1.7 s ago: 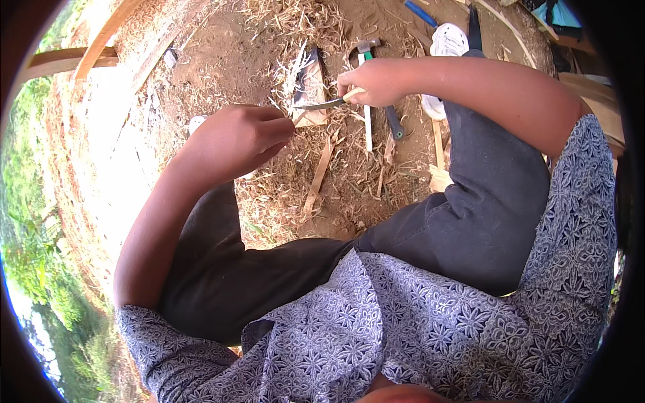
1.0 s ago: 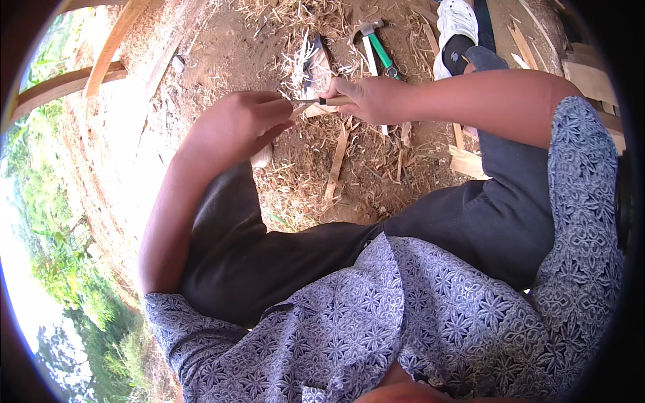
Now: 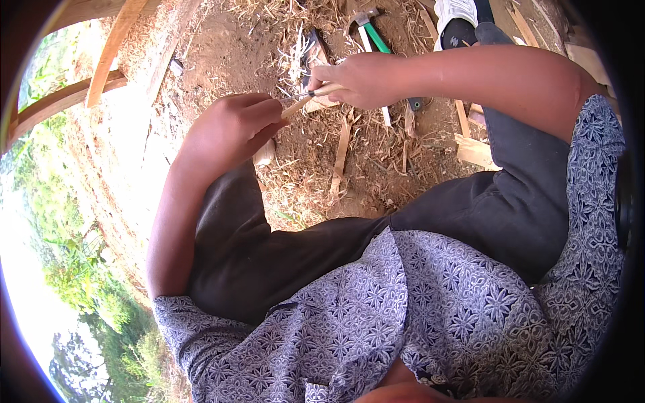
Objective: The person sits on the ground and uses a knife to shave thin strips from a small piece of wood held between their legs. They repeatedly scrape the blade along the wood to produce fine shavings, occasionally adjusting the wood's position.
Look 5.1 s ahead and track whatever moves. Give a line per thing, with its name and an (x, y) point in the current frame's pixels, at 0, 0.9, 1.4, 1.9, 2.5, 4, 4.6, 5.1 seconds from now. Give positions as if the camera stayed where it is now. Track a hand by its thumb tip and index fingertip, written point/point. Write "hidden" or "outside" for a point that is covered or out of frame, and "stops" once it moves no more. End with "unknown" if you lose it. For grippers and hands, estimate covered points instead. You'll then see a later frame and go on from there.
curved knife with wooden handle: (314, 94) (346, 85) (337, 89) (347, 117) (348, 108) (349, 116) (353, 70) (346, 112)
thin pale wooden stick: (294, 108) (298, 105) (325, 120) (329, 118) (330, 113) (333, 119) (335, 112) (328, 111)
left hand: (283, 122)/(270, 118) (281, 124)/(267, 121) (337, 169)/(336, 162) (342, 169)/(343, 164) (348, 164)/(345, 159) (352, 177)/(350, 170) (353, 162)/(359, 154) (350, 154)/(355, 139)
right hand: (343, 96)/(330, 89) (354, 88)/(350, 80) (347, 86)/(341, 85) (354, 117)/(348, 115) (355, 105)/(363, 98) (357, 115)/(366, 107) (360, 69)/(367, 64) (353, 108)/(364, 101)

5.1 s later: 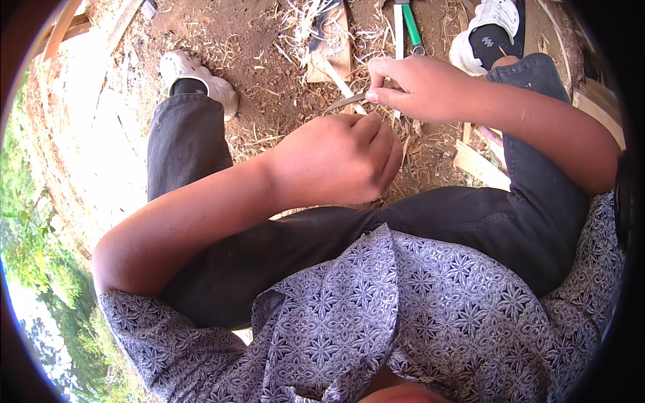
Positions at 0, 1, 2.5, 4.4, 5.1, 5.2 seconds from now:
curved knife with wooden handle: (364, 97) (345, 86) (373, 85) (368, 83) (359, 83) (359, 82)
thin pale wooden stick: (350, 95) (362, 99) (348, 101) (352, 117) stops
left hand: (368, 155)/(378, 139) (366, 150)/(391, 136) (365, 160)/(372, 143) (357, 131)/(367, 143) stops
right hand: (376, 95)/(387, 89) (356, 82)/(367, 77) (379, 83)/(397, 78) (371, 86)/(379, 83) (364, 86)/(373, 76) (363, 86)/(371, 75)

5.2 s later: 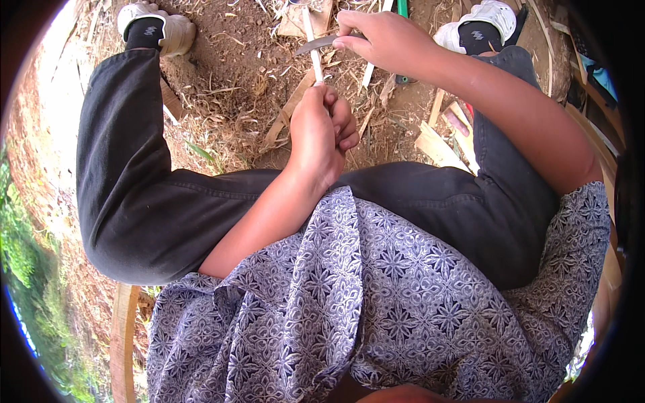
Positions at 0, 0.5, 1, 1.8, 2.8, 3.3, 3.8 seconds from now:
curved knife with wooden handle: (334, 39) outside (347, 24) (340, 33) (324, 3) (338, 42) (334, 38)
right hand: (338, 44)/(348, 36) (361, 0)/outside (357, 26)/(364, 26) (349, 32)/(359, 29) (335, 6)/(341, 1) (346, 42)/(357, 40) (345, 38)/(343, 25)

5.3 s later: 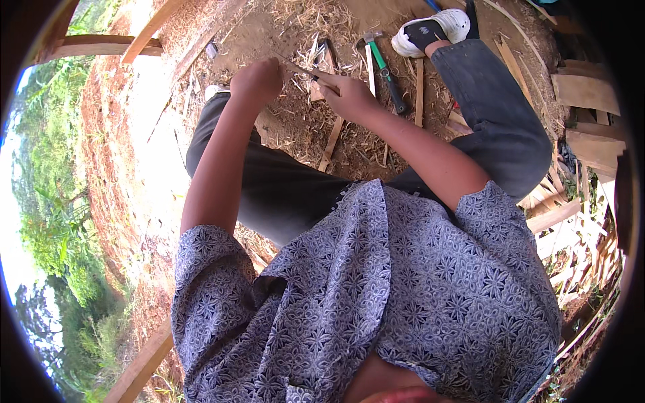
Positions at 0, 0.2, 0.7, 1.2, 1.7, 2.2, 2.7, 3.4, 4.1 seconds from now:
curved knife with wooden handle: (315, 78) (321, 81) (305, 67) (305, 66) (316, 76) (331, 86) (310, 78) (323, 80) (346, 85)
thin pale wooden stick: (287, 65) (297, 64) (297, 63) (299, 63) (310, 68) (313, 67) (304, 67) (311, 70) (318, 77)
left hand: (284, 66)/(273, 73) (286, 63)/(276, 69) (290, 63)/(279, 71) (297, 68)/(287, 73) (303, 67)/(291, 73) (304, 65)/(292, 72) (301, 67)/(288, 74) (306, 69)/(297, 77) (306, 70)/(298, 74)
right hand: (329, 89)/(319, 76) (328, 94)/(318, 76) (321, 91)/(314, 74) (322, 91)/(312, 68) (328, 90)/(320, 72) (331, 91)/(328, 81) (324, 95)/(320, 85) (334, 93)/(330, 82) (347, 94)/(347, 84)

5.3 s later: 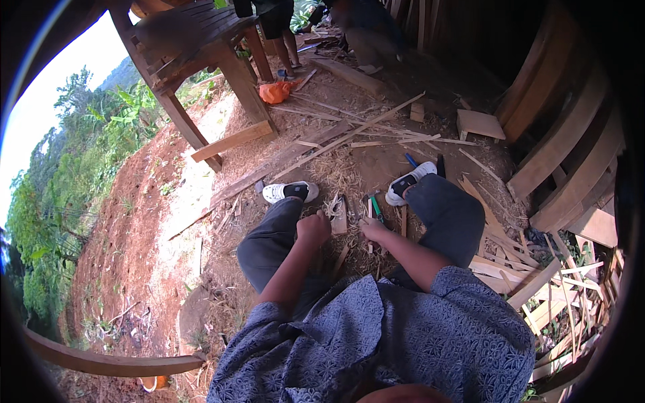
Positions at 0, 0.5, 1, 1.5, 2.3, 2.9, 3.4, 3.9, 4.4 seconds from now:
curved knife with wooden handle: (360, 220) (358, 233) (355, 231) (334, 232) (330, 232) (333, 234) (345, 235) (331, 230) (343, 236)
thin pale wooden stick: (331, 217) (326, 217) (329, 215) (326, 219) (322, 219) (322, 221) (324, 220) (321, 222) (328, 230)
left hand: (323, 221)/(318, 221) (320, 220)/(314, 221) (324, 214)/(317, 216) (318, 219)/(311, 221) (315, 216)/(309, 219) (312, 222)/(308, 222) (319, 219)/(312, 219) (318, 222)/(313, 223) (321, 238)/(313, 244)
right hand: (357, 224)/(356, 228) (358, 234)/(360, 231) (356, 239)/(357, 231) (341, 240)/(338, 228) (337, 244)/(333, 232) (338, 244)/(334, 231) (345, 242)/(342, 232) (338, 240)/(334, 230) (344, 239)/(351, 239)

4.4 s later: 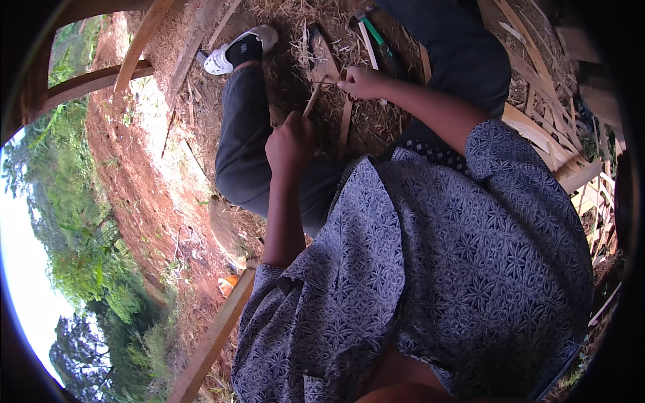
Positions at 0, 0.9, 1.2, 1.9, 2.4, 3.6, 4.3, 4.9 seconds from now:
curved knife with wooden handle: (337, 83) (349, 102) (348, 96) (349, 92) (363, 77) (360, 96) (358, 89) (325, 91)
thin pale wooden stick: (312, 100) (332, 104) (333, 105) (335, 105) (339, 103) (343, 97) (318, 94) (290, 73)
left hand: (306, 118)/(299, 128) (342, 124)/(335, 131) (345, 121)/(335, 129) (354, 127)/(344, 134) (357, 121)/(346, 130) (362, 125)/(354, 132) (324, 91)/(313, 106) (275, 65)/(268, 75)
right hand: (341, 88)/(350, 82) (351, 103)/(364, 97) (349, 98)/(367, 90) (351, 94)/(365, 86) (360, 81)/(374, 76) (362, 102)/(377, 90) (359, 102)/(353, 85) (329, 92)/(326, 92)

